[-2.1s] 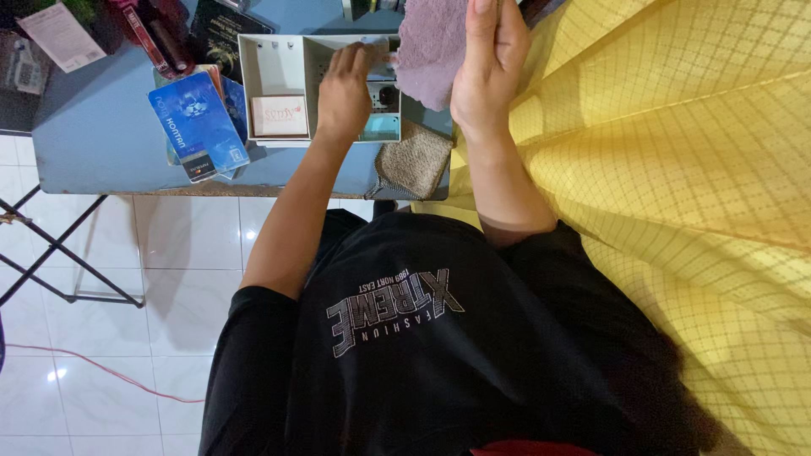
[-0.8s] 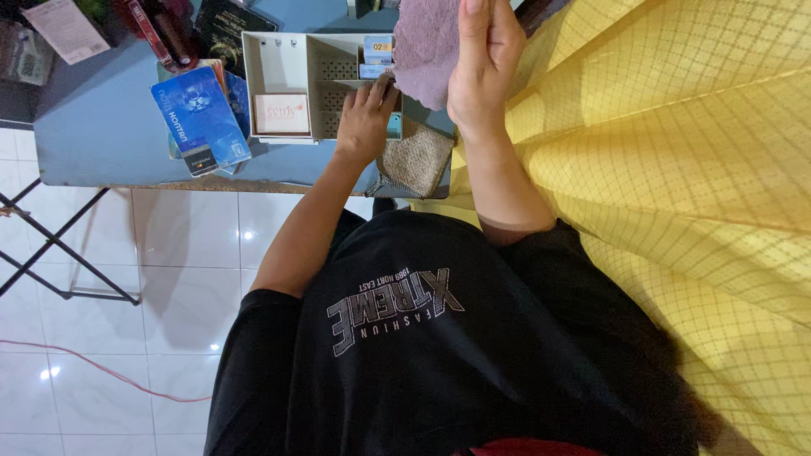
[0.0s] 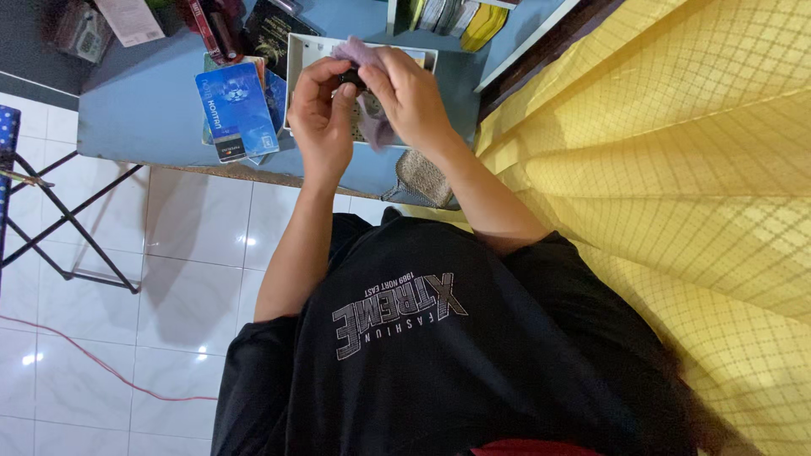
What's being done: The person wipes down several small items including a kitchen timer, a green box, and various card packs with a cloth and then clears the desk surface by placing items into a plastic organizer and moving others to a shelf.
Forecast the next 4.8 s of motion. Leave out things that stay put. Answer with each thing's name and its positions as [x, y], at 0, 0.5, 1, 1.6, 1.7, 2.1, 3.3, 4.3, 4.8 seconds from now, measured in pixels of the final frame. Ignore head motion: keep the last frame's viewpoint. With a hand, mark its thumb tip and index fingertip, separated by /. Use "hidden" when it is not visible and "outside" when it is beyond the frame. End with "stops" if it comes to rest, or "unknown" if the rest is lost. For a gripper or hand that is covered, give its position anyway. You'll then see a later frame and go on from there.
purple and grey cloth: [365, 73] [407, 94] [428, 104] [425, 69] [418, 64] [382, 59] outside [219, 43] [308, 86]
small dark bottle: [351, 77] [339, 89] [404, 114] [416, 117] hidden hidden [449, 87] stops
black and red lipstick box: [205, 28] [205, 28] [205, 28] [205, 28] [205, 28] [192, 0] [234, 63] outside [245, 50]
left hand: [351, 86]/[343, 67] [329, 99]/[323, 84] [400, 119]/[408, 106] [413, 119]/[410, 107] [394, 109]/[400, 89] [245, 44]/[228, 30] [261, 113]/[259, 56] [219, 58]/[220, 34] [245, 54]/[266, 37]
right hand: [364, 69]/[367, 54] [412, 18]/[406, 34] [445, 37]/[438, 57] [437, 41]/[435, 50] [425, 41]/[427, 54] [383, 47]/[396, 57] outside [223, 72]/[233, 8] [296, 105]/[314, 63]

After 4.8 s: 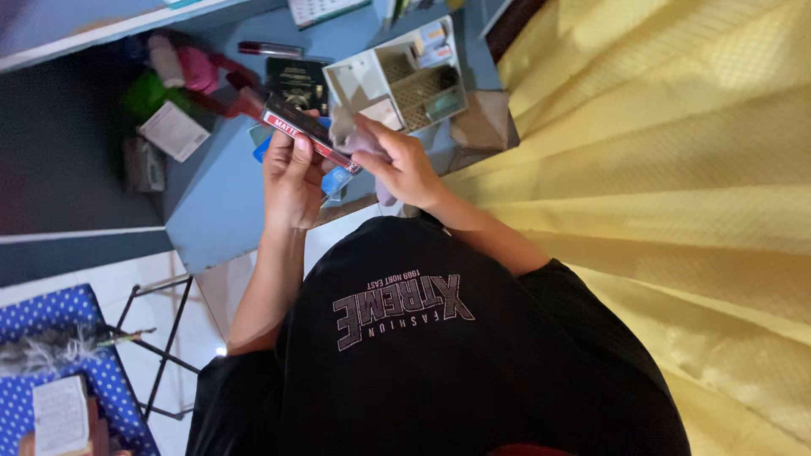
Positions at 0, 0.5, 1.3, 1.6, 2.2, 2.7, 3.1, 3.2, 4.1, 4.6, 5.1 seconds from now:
purple and grey cloth: [357, 139] [459, 131] [566, 89] [567, 90] [538, 96] [490, 106] [446, 116] [421, 114] [347, 103] [331, 143] [336, 136]
black and red lipstick box: [308, 134] [434, 124] [450, 37] [439, 41] stops
brownish lip gloss tube: [248, 95] [248, 95] [248, 95] [248, 95] [248, 95] [272, 100] [266, 96] [310, 102] [334, 139] [304, 131] [278, 131]
left hand: [301, 137]/[309, 115] [437, 145]/[437, 123] [439, 49]/[443, 21] [432, 52]/[437, 24] [416, 71]/[399, 19] [295, 112]/[265, 91] [277, 105]/[260, 97] [308, 128]/[297, 107] [353, 164]/[346, 148] [297, 138]/[293, 116] [262, 131]/[259, 121]
right hand: [354, 160]/[355, 118] [452, 140]/[456, 107] [560, 85]/[574, 55] [558, 87]/[571, 58] [528, 99]/[534, 71] [481, 105]/[482, 78] [438, 117]/[440, 88] [414, 116]/[412, 82] [341, 103]/[327, 102] [329, 163]/[324, 118] [357, 132]/[352, 118]

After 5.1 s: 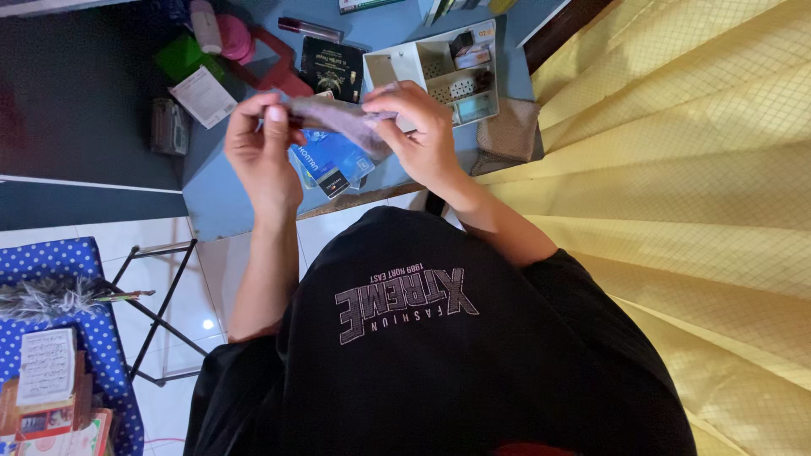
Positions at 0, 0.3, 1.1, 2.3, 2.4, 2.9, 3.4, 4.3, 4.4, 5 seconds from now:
purple and grey cloth: [348, 123] [382, 182] [388, 152] [563, 107] [560, 106] [551, 104] [556, 104] [484, 94] [464, 95] [398, 111]
brownish lip gloss tube: [294, 110] [292, 107] [364, 112] [456, 51] [457, 53] [469, 47] [468, 60] stops
lip gloss tube with dark red cap: [310, 29] [310, 29] [310, 29] [310, 29] [310, 29] [310, 29] [314, 29] [330, 52] [353, 65] [392, 151]
left hand: [278, 108]/[276, 98] [255, 105]/[252, 93] [346, 104]/[334, 80] [455, 59]/[453, 48] [457, 60]/[453, 49] [475, 56]/[466, 39] [338, 41]/[338, 18] [346, 88]/[325, 72] [364, 101]/[342, 78] [379, 182]/[385, 140]
right hand: [370, 121]/[366, 107] [368, 158]/[358, 161] [390, 140]/[391, 120] [597, 74]/[585, 92] [594, 74]/[581, 90] [581, 72]/[570, 87] [586, 74]/[575, 91] [504, 79]/[496, 75] [482, 73]/[476, 64] [405, 103]/[397, 104]

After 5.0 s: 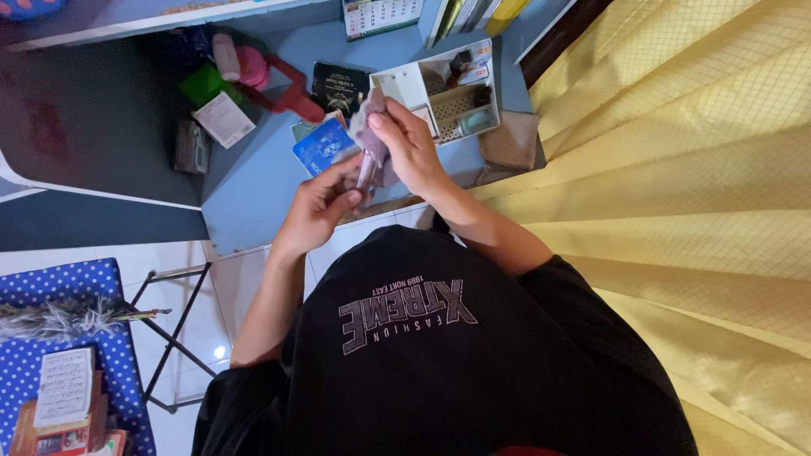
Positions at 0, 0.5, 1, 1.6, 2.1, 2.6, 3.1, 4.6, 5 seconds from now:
purple and grey cloth: [369, 127] [372, 140] [372, 137] [358, 152] [362, 160] [370, 152] [392, 153] [533, 136] [526, 133]
lip gloss tube with dark red cap: [367, 165] [354, 175] [366, 127] [332, 144] [319, 137] [360, 174] [352, 136] [439, 65] [438, 68]
left hand: [356, 195]/[360, 154] [346, 181]/[343, 158] [372, 170]/[357, 153] [324, 159]/[313, 123] [339, 151]/[336, 127] [375, 183]/[381, 162] [372, 147]/[370, 126] [437, 69]/[441, 50] [434, 74]/[446, 54]
right hand: [375, 118]/[369, 120] [390, 135]/[365, 125] [380, 146]/[375, 114] [357, 168]/[360, 136] [358, 167]/[352, 154] [374, 158]/[379, 140] [389, 166]/[391, 140] [534, 130]/[541, 146] [526, 129]/[534, 145]

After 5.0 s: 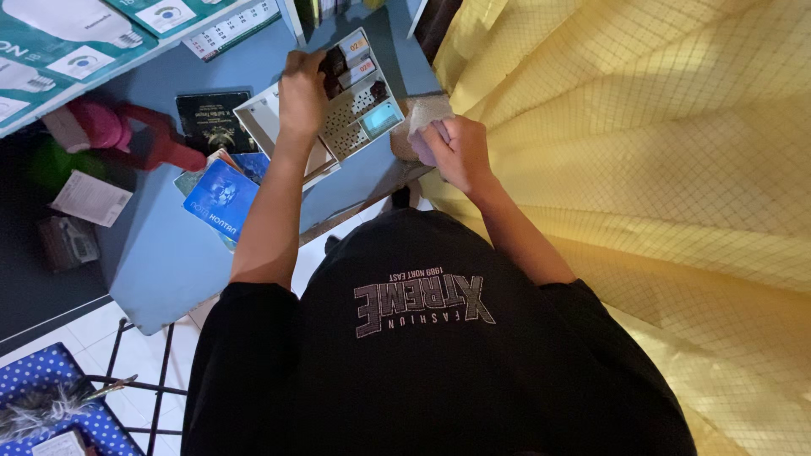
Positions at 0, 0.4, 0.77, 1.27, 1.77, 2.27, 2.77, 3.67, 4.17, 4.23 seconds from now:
purple and grey cloth: [426, 129] [423, 128] [421, 132] [389, 149] [375, 110] [407, 93] [400, 103] [400, 100] stops
left hand: [318, 77]/[322, 53] [326, 80]/[324, 58] [328, 85]/[326, 58] [260, 132]/[251, 108] [216, 199]/[196, 189] [285, 169]/[254, 150] [282, 176]/[259, 153] unknown
right hand: [423, 127]/[438, 140] [418, 131]/[434, 141] [414, 134]/[431, 144] [382, 146]/[401, 152] [363, 104]/[374, 105] [398, 99]/[412, 81] [393, 108]/[405, 101] [389, 101]/[406, 95] [388, 95]/[407, 91] [387, 94]/[406, 90]

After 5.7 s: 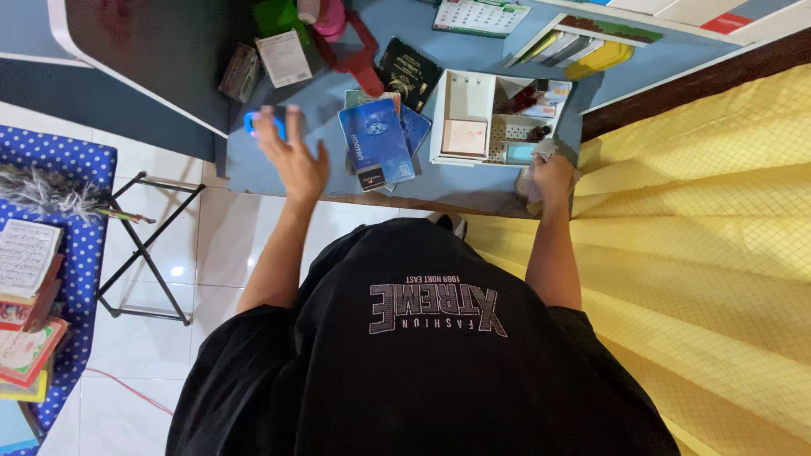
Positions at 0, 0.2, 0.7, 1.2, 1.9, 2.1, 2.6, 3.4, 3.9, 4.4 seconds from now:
purple and grey cloth: [542, 156] [539, 159] [536, 157] [534, 159] [519, 168] [480, 163] [422, 101] [387, 1] outside [413, 87]
white plastic organizer: [498, 120] [498, 120] [485, 117] [483, 121] [434, 125] [379, 126] [270, 37] outside outside [265, 11]
small dark bottle: [539, 133] [539, 133] [539, 133] [539, 133] [511, 140] [469, 137] [403, 66] outside outside [399, 48]
black and red lipstick box: [540, 87] [540, 87] [540, 87] [540, 87] [488, 77] [433, 70] outside hidden hidden outside
brownish lip gloss tube: [516, 105] [516, 105] [516, 105] [516, 105] [444, 105] [386, 109] [272, 14] hidden hidden outside
lip gloss tube with dark red cap: [525, 96] [525, 96] [525, 96] [525, 96] [463, 99] [410, 95] outside hidden hidden outside
small light blue carton: [539, 110] [539, 110] [539, 110] [539, 110] [502, 107] [453, 101] [380, 13] outside outside outside
left hand: [318, 140]/[290, 106] [394, 146]/[384, 117] [443, 166]/[426, 137] [430, 149]/[427, 127] [357, 170]/[357, 160] [292, 181]/[294, 168] [111, 92]/[131, 64] outside outside [105, 39]/[130, 3]
right hand: [532, 147]/[546, 154] [532, 153]/[545, 160] [527, 154]/[538, 157] [531, 162]/[537, 158] [514, 175]/[520, 181] [477, 171]/[486, 172] [419, 114]/[424, 104] [381, 18]/[387, 1] [383, 14]/outside [407, 105]/[418, 92]

